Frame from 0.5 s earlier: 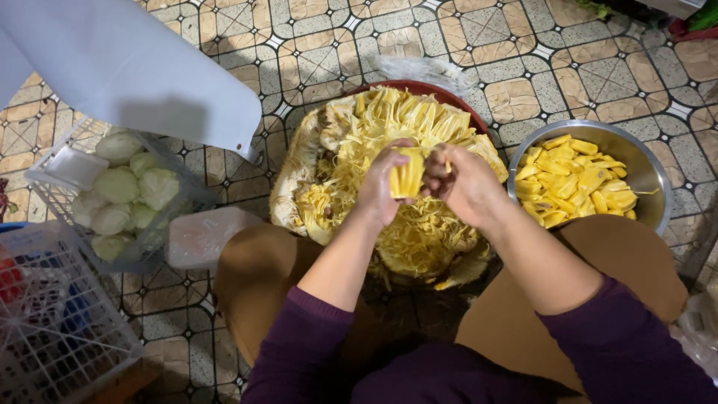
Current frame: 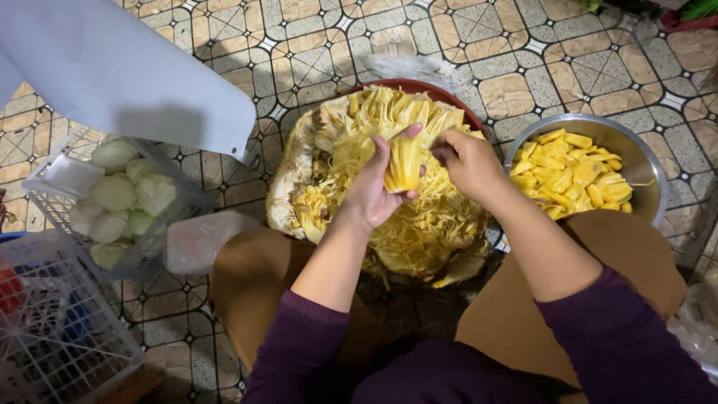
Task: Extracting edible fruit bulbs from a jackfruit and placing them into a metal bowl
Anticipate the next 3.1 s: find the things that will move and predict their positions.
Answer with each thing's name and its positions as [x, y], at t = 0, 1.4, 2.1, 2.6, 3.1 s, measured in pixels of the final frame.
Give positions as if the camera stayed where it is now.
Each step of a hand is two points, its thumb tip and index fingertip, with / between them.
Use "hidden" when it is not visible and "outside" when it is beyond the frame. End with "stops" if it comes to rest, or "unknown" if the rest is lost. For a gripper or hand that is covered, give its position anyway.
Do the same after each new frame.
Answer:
left hand: [374, 138]/[415, 132] [389, 137]/[407, 146] [415, 157]/[403, 146] [412, 173]/[389, 148] [419, 165]/[391, 146]
right hand: [436, 153]/[431, 152] [413, 159]/[412, 141] [439, 140]/[429, 144] [445, 135]/[437, 141] [426, 154]/[422, 155]

